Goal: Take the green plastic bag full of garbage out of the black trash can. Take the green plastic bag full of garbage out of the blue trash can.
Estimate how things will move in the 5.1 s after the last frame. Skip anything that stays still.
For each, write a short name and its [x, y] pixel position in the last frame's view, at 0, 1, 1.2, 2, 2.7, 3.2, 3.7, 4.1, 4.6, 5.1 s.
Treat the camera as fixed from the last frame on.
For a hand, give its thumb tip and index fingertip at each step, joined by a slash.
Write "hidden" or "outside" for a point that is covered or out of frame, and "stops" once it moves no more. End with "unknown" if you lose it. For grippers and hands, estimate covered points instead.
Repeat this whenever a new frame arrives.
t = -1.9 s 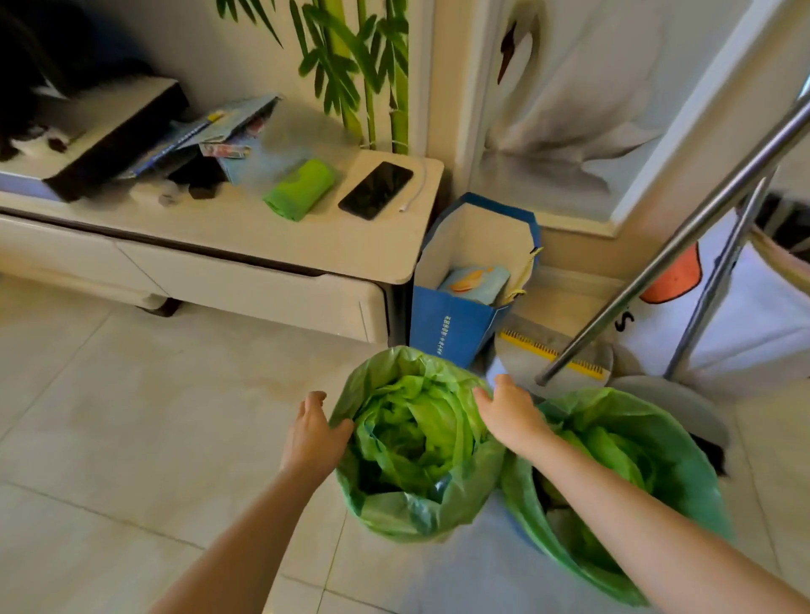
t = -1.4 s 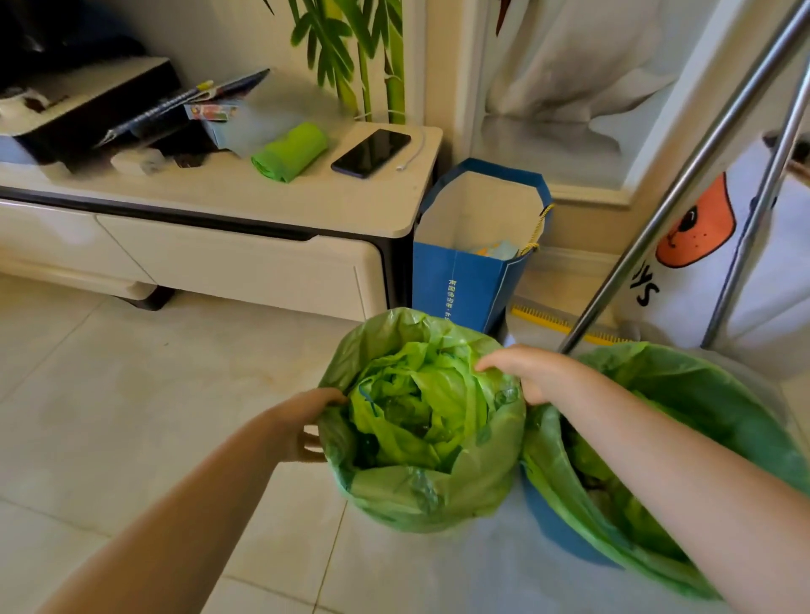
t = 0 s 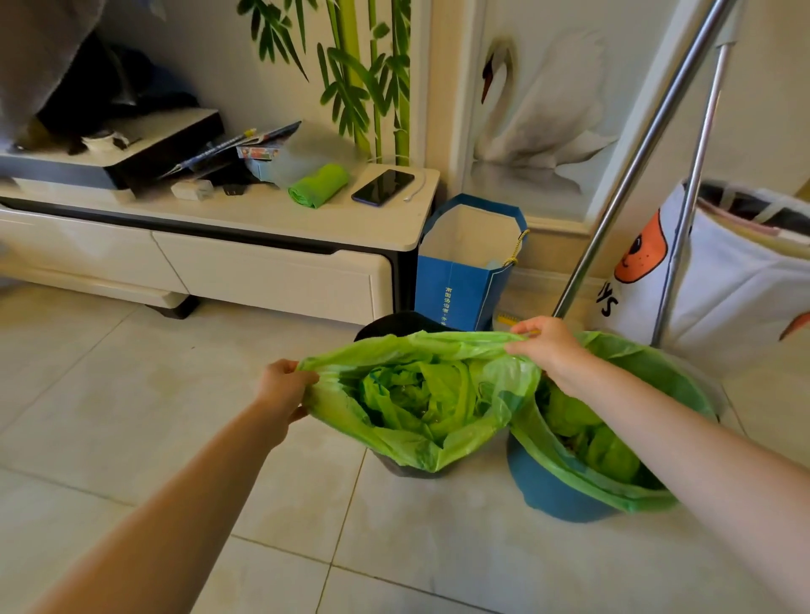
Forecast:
green lemon-print garbage bag: [420, 399] [423, 372] [429, 349] [481, 327] [433, 531] [394, 500] [398, 508] [447, 550] stops
left hand: [314, 377]/[311, 371] [321, 315]/[320, 319] [330, 274]/[330, 271] [185, 68]/[192, 66] [263, 358]/[256, 367] [233, 401]/[229, 403] [270, 387]/[279, 393] [425, 370]/[430, 373] [535, 408]/[522, 423] [536, 413]/[533, 414]
right hand: [505, 349]/[509, 334] [539, 288]/[521, 293] [546, 240]/[525, 235] outside [606, 350]/[604, 363] [542, 411]/[538, 395] [555, 420]/[550, 417] [626, 406]/[621, 410] [715, 411]/[719, 424] [694, 409]/[687, 417]

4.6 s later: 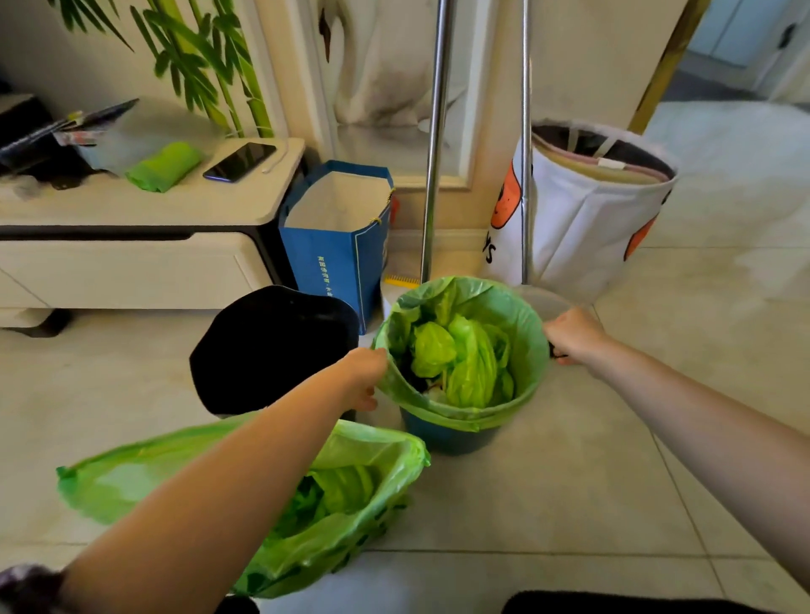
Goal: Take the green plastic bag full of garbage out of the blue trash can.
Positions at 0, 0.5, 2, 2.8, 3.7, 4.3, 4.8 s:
green lemon-print garbage bag: [462, 352] [468, 350] [463, 344] [469, 314] [458, 296] [478, 294] [536, 304]
left hand: [385, 356]/[382, 372] [392, 360]/[389, 362] [361, 349]/[359, 349] [339, 281]/[361, 270] [337, 224]/[364, 215] [326, 103]/[358, 90] outside
right hand: [538, 327]/[542, 339] [533, 331]/[528, 339] [547, 307]/[564, 325] [599, 232]/[589, 231] [606, 180]/[586, 175] [700, 29]/outside outside

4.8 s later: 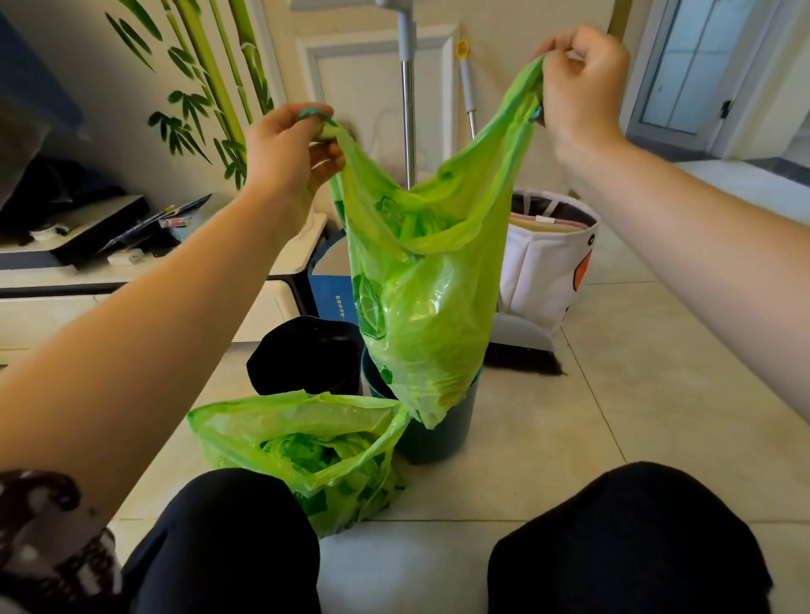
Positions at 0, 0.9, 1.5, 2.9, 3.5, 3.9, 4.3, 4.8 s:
green lemon-print garbage bag: [424, 279] [449, 417] [440, 355] [437, 432] [440, 427] [435, 421] [430, 420] [428, 427]
left hand: [317, 133]/[335, 118] [360, 303]/[375, 301] [332, 236]/[344, 233] [364, 367]/[372, 371] [377, 355]/[380, 359] [376, 350]/[380, 354] [373, 349]/[378, 354] [355, 321]/[365, 323]
right hand: [558, 69]/[541, 65] [519, 258]/[504, 264] [552, 182]/[534, 182] [509, 348]/[496, 352] [483, 349]/[485, 362] [463, 367]/[475, 370] [460, 365]/[468, 371] [489, 365]/[495, 380]

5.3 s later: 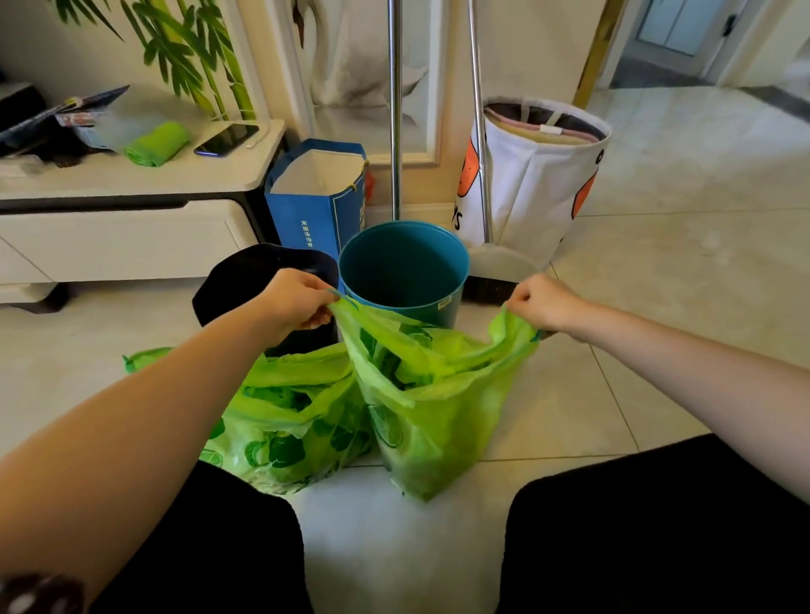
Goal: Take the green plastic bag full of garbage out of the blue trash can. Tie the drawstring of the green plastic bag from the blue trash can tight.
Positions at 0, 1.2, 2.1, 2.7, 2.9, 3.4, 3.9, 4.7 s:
green lemon-print garbage bag: [433, 392] [415, 392] [440, 393] [416, 413] [415, 415] [413, 419] [422, 407] [418, 403]
left hand: [332, 296]/[338, 303] [333, 245]/[332, 262] [364, 167]/[376, 164] [405, 201]/[422, 177] [377, 204]/[400, 198] [458, 327]/[453, 306] [440, 306]/[444, 323] [435, 295]/[451, 308]
right hand: [512, 307]/[513, 323] [522, 268]/[507, 250] [496, 168]/[493, 138] [428, 210]/[436, 186] [426, 207]/[435, 182] [423, 185]/[425, 160] [450, 154]/[458, 130] [451, 158]/[454, 139]

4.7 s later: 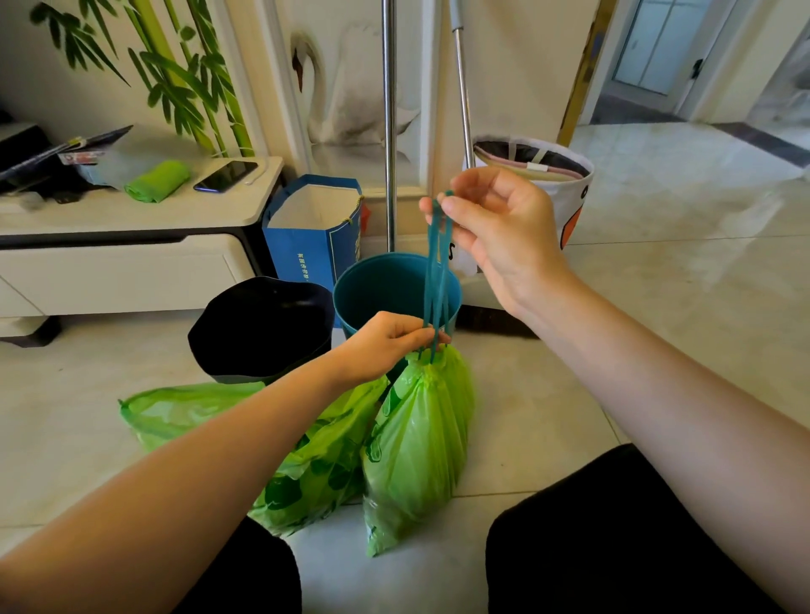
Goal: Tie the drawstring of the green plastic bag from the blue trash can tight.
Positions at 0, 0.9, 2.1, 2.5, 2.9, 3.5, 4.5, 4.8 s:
left hand: [432, 331]/[449, 345] [397, 314]/[411, 330] [401, 307]/[412, 334] [399, 345]/[403, 340] [393, 351]/[393, 342] [382, 365]/[383, 356] [395, 348]/[382, 338] [394, 350]/[382, 344]
right hand: [447, 206]/[450, 190] [477, 203]/[480, 197] [424, 322]/[429, 342] [423, 341]/[413, 339] [397, 351]/[398, 355] [392, 369]/[389, 370] [403, 346]/[405, 345] [405, 333]/[406, 333]

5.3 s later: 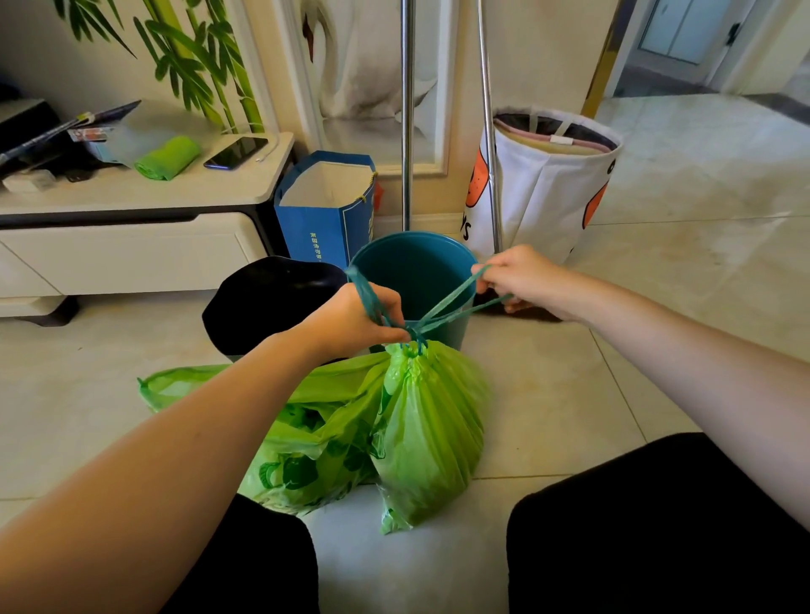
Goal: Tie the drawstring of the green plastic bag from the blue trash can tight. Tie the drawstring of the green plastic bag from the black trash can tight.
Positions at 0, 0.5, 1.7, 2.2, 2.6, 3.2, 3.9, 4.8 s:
green lemon-print garbage bag: [316, 433] [316, 433] [251, 426] [245, 433] [223, 433] [224, 428] [216, 401] [25, 474]
green lemon-print garbage bag: [430, 430] [438, 436] [387, 453] stops
left hand: [408, 338]/[398, 331] [406, 387]/[394, 384] [165, 378]/[166, 360] [193, 429]/[189, 454] [155, 412]/[157, 416] [246, 441]/[242, 449] [224, 408]/[221, 396] [32, 238]/[16, 209]
right hand: [473, 269]/[476, 291] [529, 289]/[509, 303] [337, 357]/[343, 357] [296, 382]/[306, 372] [279, 369]/[284, 372] [247, 341]/[248, 346] [251, 277]/[249, 285] [207, 182]/[201, 185]

